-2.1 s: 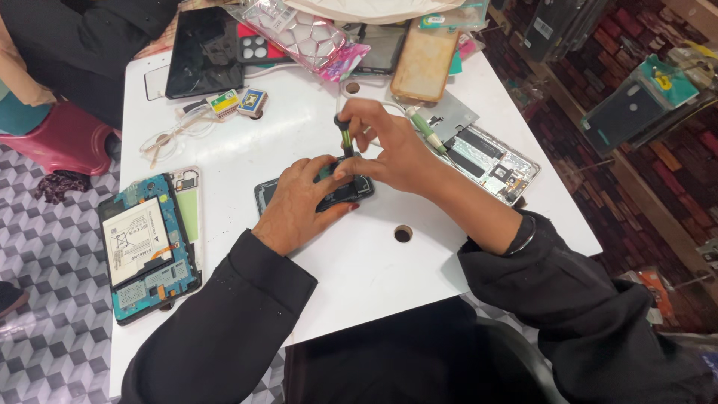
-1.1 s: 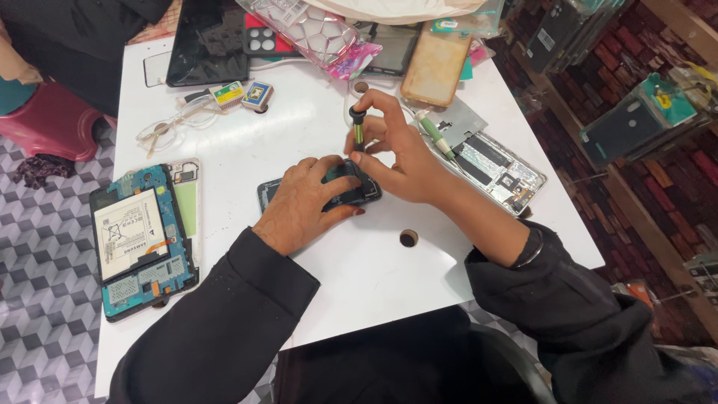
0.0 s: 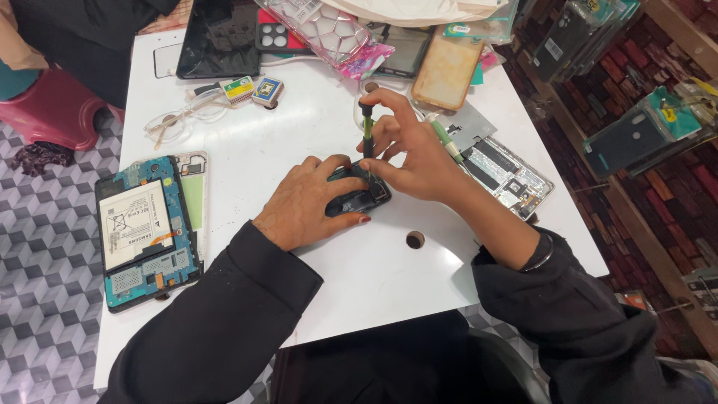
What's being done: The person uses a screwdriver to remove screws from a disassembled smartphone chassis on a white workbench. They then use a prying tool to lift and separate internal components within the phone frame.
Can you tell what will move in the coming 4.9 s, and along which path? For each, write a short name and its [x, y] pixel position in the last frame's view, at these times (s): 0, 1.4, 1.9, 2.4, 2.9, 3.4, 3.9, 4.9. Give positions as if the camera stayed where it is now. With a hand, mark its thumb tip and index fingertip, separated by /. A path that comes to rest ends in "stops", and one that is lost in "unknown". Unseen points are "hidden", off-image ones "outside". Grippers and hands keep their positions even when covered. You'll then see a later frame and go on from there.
dark smartphone with back cover removed: [334, 198] [365, 214] [316, 180] [317, 185] stops
black and green screwdriver: [368, 132] [386, 109] [385, 111] [384, 113] [378, 122] [378, 125] [369, 137] [364, 139]
left hand: [364, 224]/[363, 190] [367, 220]/[351, 177] [327, 176]/[283, 159] [333, 183]/[295, 163] [348, 198]/[344, 165] [350, 198]/[346, 164] [350, 197]/[346, 164] [350, 196]/[336, 156]
right hand: [366, 164]/[365, 99] [370, 134]/[396, 79] [369, 133]/[394, 80] [369, 134]/[392, 81] [369, 147]/[389, 84] [370, 147]/[390, 84] [359, 152]/[372, 107] [366, 146]/[363, 109]

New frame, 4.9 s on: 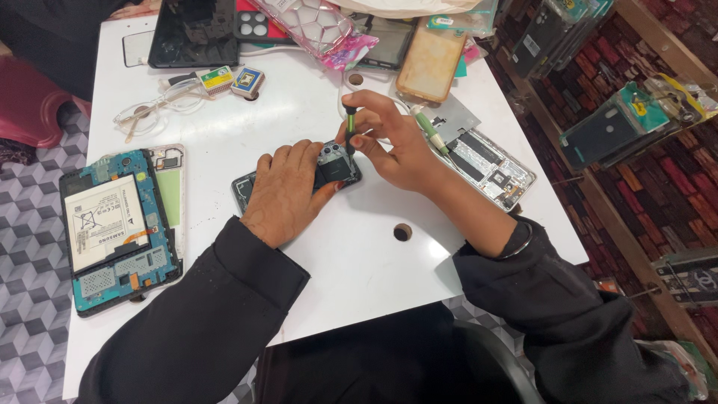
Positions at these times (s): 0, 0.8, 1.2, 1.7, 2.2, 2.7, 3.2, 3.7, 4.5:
black and green screwdriver: [350, 130] [353, 123] [352, 122] [352, 123] [356, 118] stops
left hand: [336, 190]/[321, 148] [338, 188]/[323, 151] [345, 197]/[332, 159] [343, 197]/[336, 162] [343, 201]/[337, 163] [340, 198]/[345, 165] stops
right hand: [352, 137]/[348, 98] [351, 143]/[353, 91] [355, 138]/[355, 90] [347, 149]/[352, 97] [363, 135]/[359, 84] [362, 139]/[362, 78] [365, 139]/[363, 80] [355, 140]/[360, 91] [364, 134]/[364, 86]

